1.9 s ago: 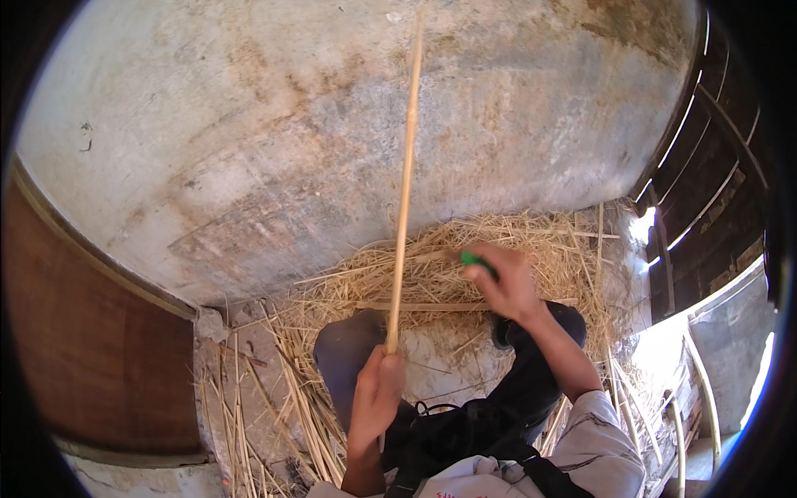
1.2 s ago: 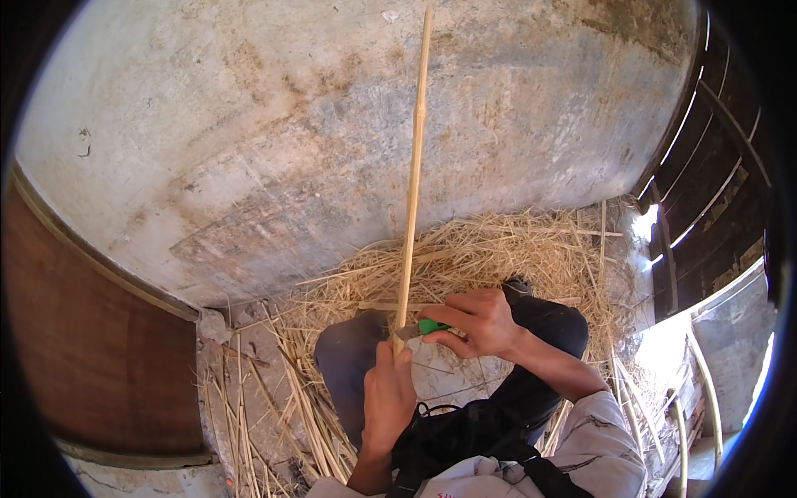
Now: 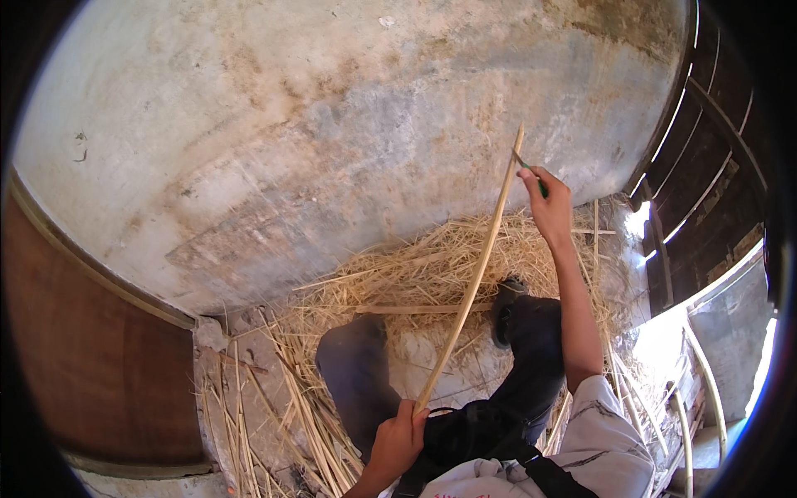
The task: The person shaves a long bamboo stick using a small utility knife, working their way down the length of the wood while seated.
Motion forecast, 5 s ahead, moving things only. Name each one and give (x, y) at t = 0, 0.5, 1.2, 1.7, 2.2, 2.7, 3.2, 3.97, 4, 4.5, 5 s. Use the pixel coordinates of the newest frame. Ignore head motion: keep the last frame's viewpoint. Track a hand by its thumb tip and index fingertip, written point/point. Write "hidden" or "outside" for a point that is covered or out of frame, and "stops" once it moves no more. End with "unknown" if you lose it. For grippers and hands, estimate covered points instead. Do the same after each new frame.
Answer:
long bamboo stick: (479, 274) (393, 244) (407, 219) (409, 223) (408, 228) (418, 236) (463, 263) (438, 259) (438, 258) (463, 242) (422, 214)
green utility knife: (533, 174) (462, 252) (426, 325) (425, 318) (426, 308) (434, 282) (507, 180) (460, 244) (460, 244) (494, 231) (435, 301)
left hand: (423, 408)/(414, 409) (385, 360)/(403, 385) (411, 348)/(407, 352) (408, 354)/(405, 358) (406, 362)/(403, 367) (408, 374)/(404, 378) (419, 413)/(414, 414) (418, 371)/(427, 376) (419, 369)/(428, 373) (410, 362)/(431, 359) (397, 344)/(416, 336)
right hand: (526, 172)/(522, 176) (454, 259)/(458, 247) (426, 338)/(425, 313) (424, 332)/(425, 308) (423, 324)/(424, 297) (428, 295)/(434, 273) (499, 183)/(502, 181) (444, 254)/(440, 258) (443, 254)/(440, 257) (471, 231)/(466, 235) (432, 313)/(435, 292)

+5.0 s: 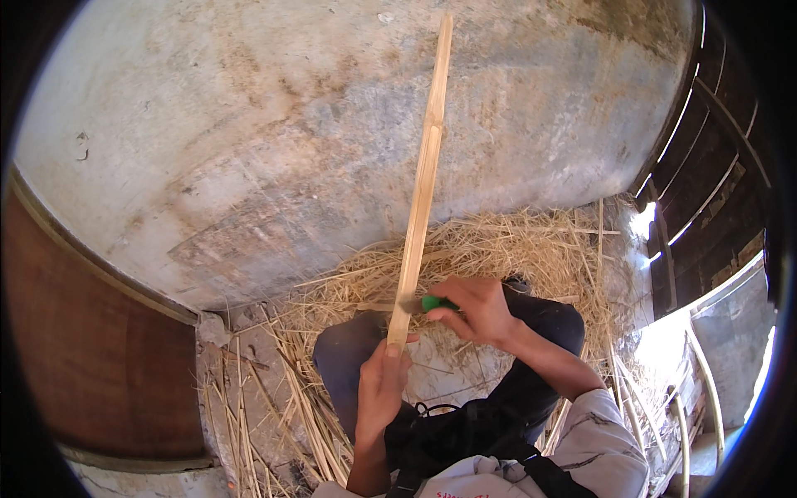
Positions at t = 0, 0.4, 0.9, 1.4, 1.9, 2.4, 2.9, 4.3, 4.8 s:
long bamboo stick: (420, 214) (415, 222) (415, 224) (430, 253) (428, 251) (405, 230) (413, 212) (408, 217) (430, 236)
green utility knife: (432, 303) (417, 316) (420, 307) (456, 240) (479, 222) (484, 242) (428, 325) (423, 307) (460, 250)
left hand: (393, 346)/(412, 338) (394, 345)/(404, 341) (392, 352)/(403, 348) (398, 379)/(405, 377) (395, 389)/(406, 383) (387, 362)/(375, 345) (397, 358)/(383, 339) (394, 363)/(384, 344) (401, 382)/(391, 366)
right hand: (428, 315)/(432, 293) (417, 331)/(421, 305) (416, 321)/(422, 299) (450, 247)/(458, 235) (476, 215)/(465, 225) (476, 261)/(484, 238) (422, 341)/(417, 314) (418, 319)/(419, 292) (443, 265)/(445, 245)

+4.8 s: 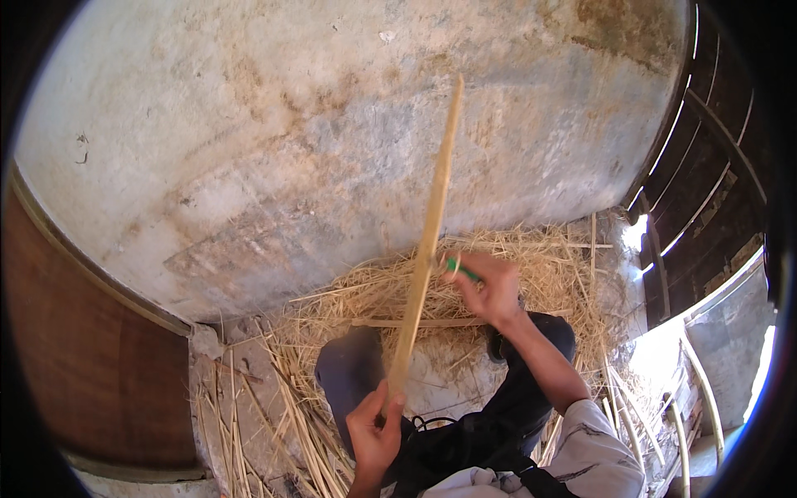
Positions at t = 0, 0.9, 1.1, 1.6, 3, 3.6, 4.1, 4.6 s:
long bamboo stick: (426, 253) (423, 270) (426, 263) (440, 257) (420, 251) (436, 266) (471, 272) (460, 267)
green utility knife: (456, 266) (459, 234) (467, 239) (465, 260) (539, 193) (486, 256) (515, 228) (498, 246)
left hand: (397, 395)/(387, 380) (395, 414)/(387, 400) (388, 406)/(382, 396) (419, 382)/(390, 355) (400, 372)/(393, 357) (408, 361)/(430, 356) (432, 397)/(445, 385) (425, 377)/(434, 374)
right hand: (439, 281)/(441, 262) (448, 238)/(455, 227) (449, 250)/(449, 240) (439, 271)/(436, 275) (525, 201)/(526, 197) (466, 257)/(445, 257) (488, 222)/(477, 231) (470, 253)/(469, 238)

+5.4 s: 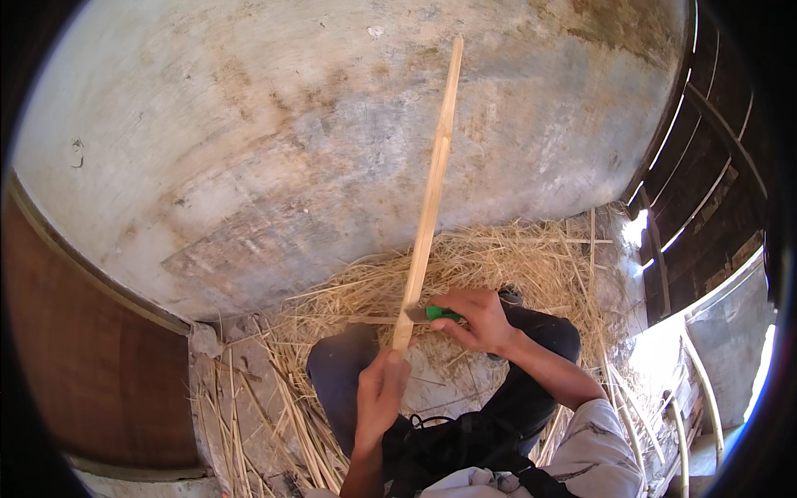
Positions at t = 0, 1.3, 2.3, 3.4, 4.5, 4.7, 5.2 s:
long bamboo stick: (427, 224) (450, 263) (415, 212) (411, 224) (416, 216) (420, 210) (411, 219)
green utility knife: (435, 312) (479, 227) (423, 331) (430, 303) (448, 312) (426, 337) (422, 332)
left hand: (398, 355)/(413, 343) (396, 404)/(399, 396) (400, 363)/(389, 346) (396, 373)/(381, 350) (396, 376)/(381, 360) (399, 367)/(385, 350) (397, 365)/(385, 351)
right hand: (432, 324)/(431, 303) (475, 232)/(478, 221) (424, 341)/(419, 322) (429, 309)/(430, 289) (440, 322)/(442, 302) (423, 349)/(423, 326) (418, 346)/(414, 322)

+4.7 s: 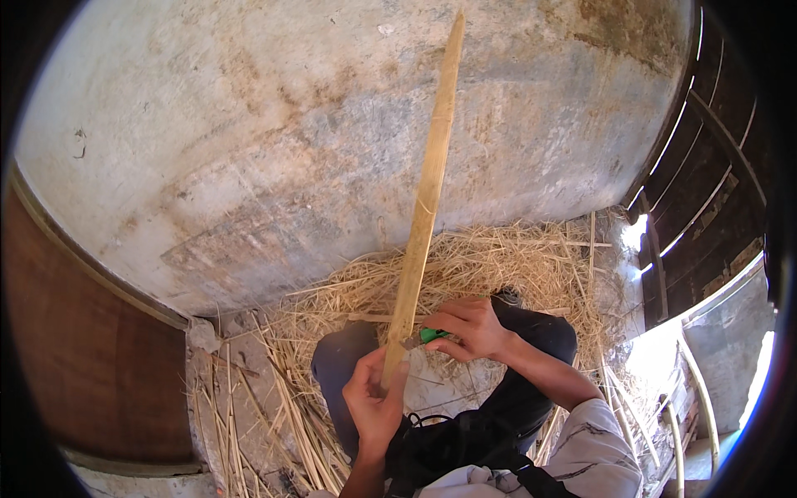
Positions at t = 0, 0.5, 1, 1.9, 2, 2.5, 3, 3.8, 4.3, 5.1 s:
long bamboo stick: (426, 208) (416, 217) (410, 221) (424, 230) (421, 227) (426, 233) (428, 236) (437, 268) (436, 264) (450, 243)
green utility knife: (430, 335) (426, 329) (420, 327) (479, 250) (457, 284) (440, 303) (443, 288) (479, 229) (477, 226) (482, 249)
left hand: (402, 364)/(388, 347) (400, 362)/(388, 348) (394, 363)/(382, 348) (400, 378)/(390, 364) (399, 374)/(387, 361) (403, 373)/(391, 359) (401, 380)/(389, 366) (393, 412)/(385, 401) (389, 408)/(380, 395) (428, 351)/(419, 330)
right hand: (426, 347)/(426, 323) (422, 344)/(418, 320) (419, 341)/(414, 316) (459, 261)/(464, 245) (445, 296)/(447, 275) (430, 321)/(431, 299) (439, 298)/(441, 279) (472, 235)/(478, 222) (471, 232)/(479, 221) (467, 262)/(472, 240)

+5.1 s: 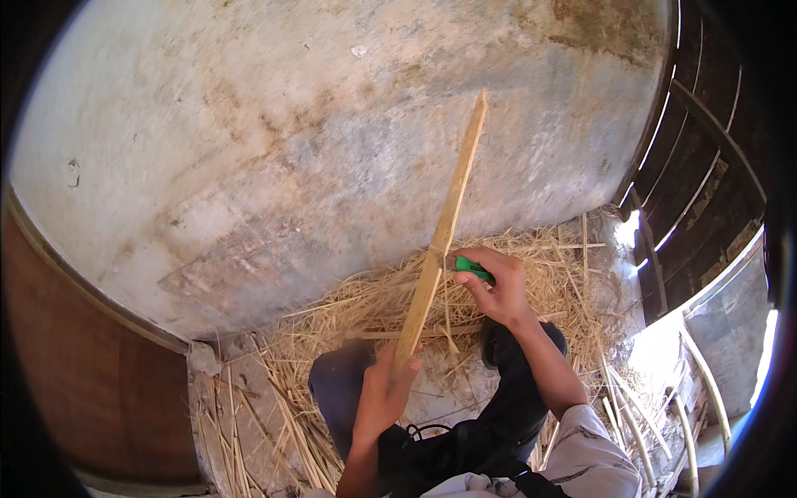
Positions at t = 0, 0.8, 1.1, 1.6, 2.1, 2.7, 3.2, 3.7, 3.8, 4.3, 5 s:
long bamboo stick: (435, 259) (421, 267) (418, 273) (410, 302) (441, 292) (446, 272) (447, 254) (416, 239) (409, 233) (399, 228) (398, 240)
green utility knife: (466, 264) (447, 281) (444, 282) (488, 239) (466, 252) (490, 230) (474, 264) (433, 313) (424, 331) (412, 343) (416, 327)
left hand: (419, 366)/(410, 345) (403, 380)/(390, 380) (411, 381)/(398, 379) (397, 388)/(394, 397) (413, 392)/(424, 387) (398, 404)/(401, 394) (407, 387)/(405, 370) (396, 380)/(392, 366) (394, 375)/(391, 361) (389, 367)/(382, 348) (392, 376)/(384, 358)
right hand: (451, 278)/(455, 256) (437, 292)/(443, 264) (433, 293)/(438, 264) (477, 241)/(480, 236) (443, 261)/(436, 258) (477, 227)/(465, 217) (447, 266)/(431, 262) (430, 321)/(427, 304) (421, 342)/(419, 321) (414, 357)/(406, 330) (414, 342)/(413, 312)

